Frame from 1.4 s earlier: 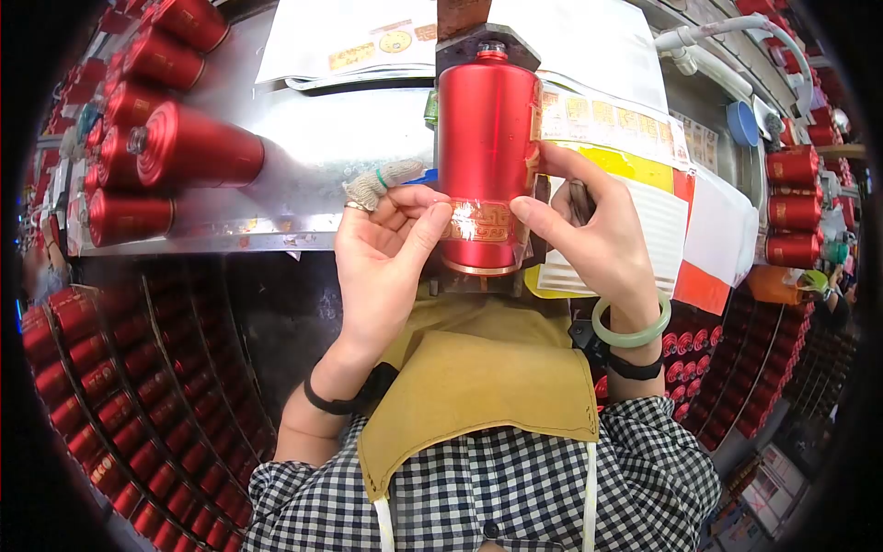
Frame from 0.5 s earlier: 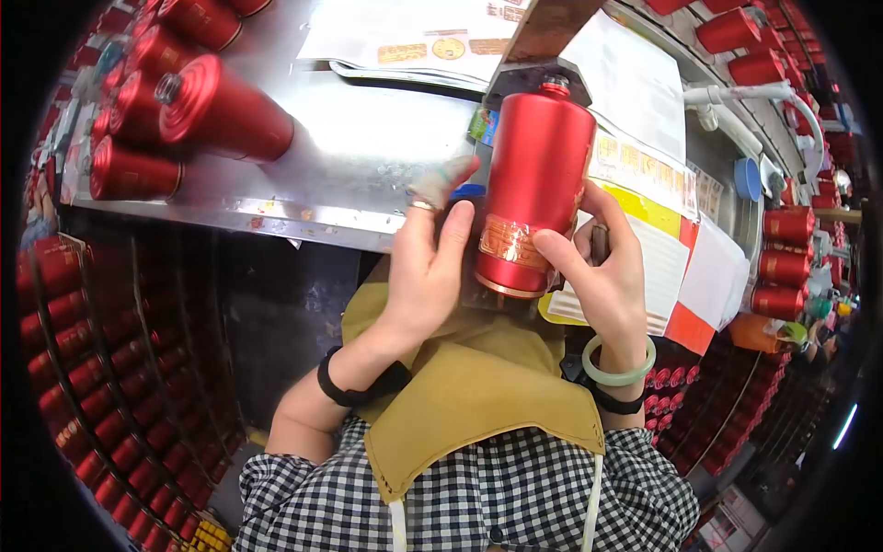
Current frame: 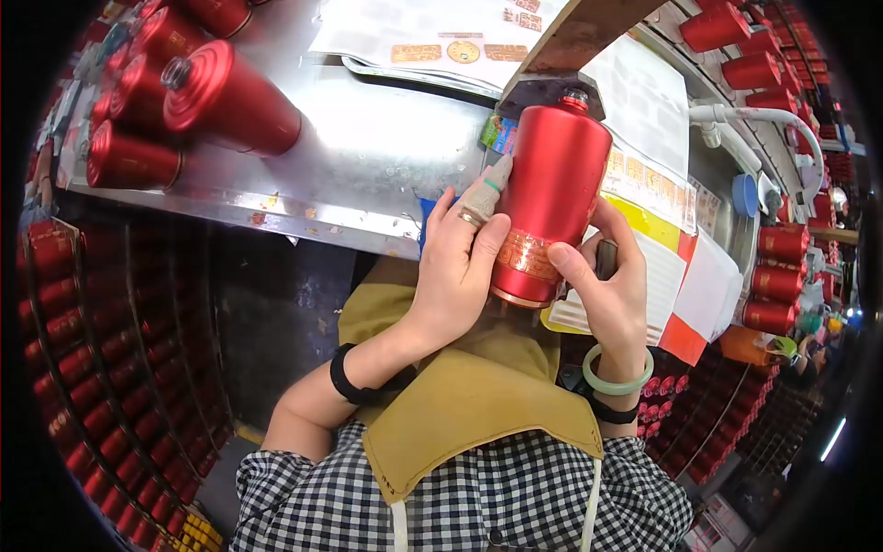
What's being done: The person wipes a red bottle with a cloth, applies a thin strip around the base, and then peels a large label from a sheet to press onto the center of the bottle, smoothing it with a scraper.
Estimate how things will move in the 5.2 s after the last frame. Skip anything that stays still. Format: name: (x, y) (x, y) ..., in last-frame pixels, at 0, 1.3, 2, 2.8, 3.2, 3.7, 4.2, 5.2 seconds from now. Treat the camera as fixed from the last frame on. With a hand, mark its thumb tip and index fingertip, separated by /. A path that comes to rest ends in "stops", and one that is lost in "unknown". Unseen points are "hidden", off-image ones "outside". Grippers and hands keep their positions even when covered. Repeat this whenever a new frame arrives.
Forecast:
dark semicircular scraper: (606, 259) (617, 293) (607, 287) (598, 301) (591, 309) (594, 304) stops
left hand: (503, 219)/(501, 179) (499, 293)/(501, 199) (517, 297)/(504, 188) (530, 312)/(515, 213) (536, 322)/(511, 188) (499, 311)/(547, 277) (507, 310)/(551, 296) (515, 315)/(597, 226)
right hand: (547, 250)/(576, 202) (581, 276)/(588, 253) (565, 282)/(576, 259) (571, 310)/(586, 270) (545, 297)/(564, 276) (550, 293)/(567, 273) (551, 298)/(566, 271) (544, 295)/(561, 269)

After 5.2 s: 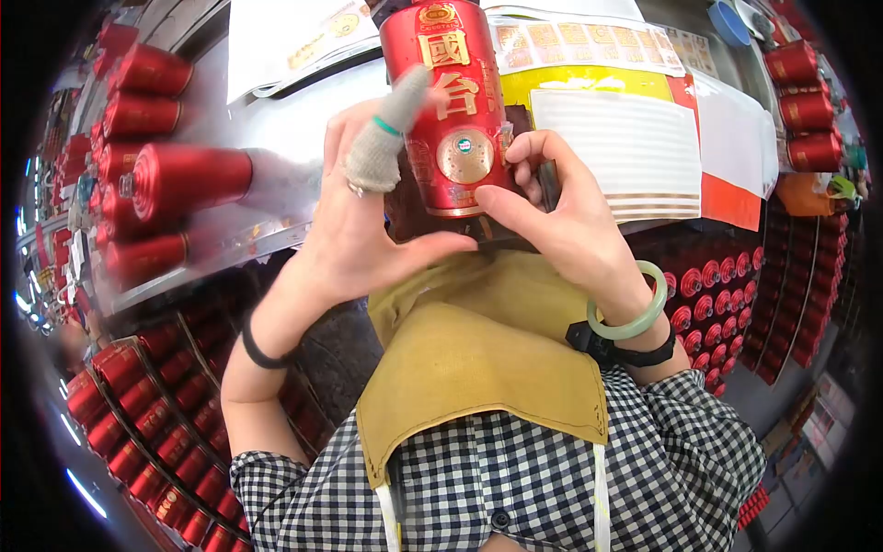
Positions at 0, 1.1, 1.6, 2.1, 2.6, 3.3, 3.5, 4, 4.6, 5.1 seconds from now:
dark semicircular scraper: (549, 185) (539, 182) (541, 177) (541, 177) (539, 178) (559, 175) (548, 191) (492, 264) stops
left hand: (457, 231)/(446, 91) (472, 188)/(390, 75) (468, 190)/(387, 69) (463, 191)/(390, 77) (438, 203)/(393, 78) (453, 223)/(383, 99) (440, 220)/(385, 112) (445, 208)/(383, 127) (455, 206)/(390, 109) (456, 205)/(388, 109)
right hand: (479, 197)/(505, 162) (473, 200)/(509, 165) (475, 201)/(508, 164) (477, 199)/(508, 162) (471, 197)/(510, 166) (500, 191)/(516, 156) (485, 209)/(500, 155) (499, 257)/(493, 207) (492, 255)/(487, 208) (493, 253)/(485, 206)

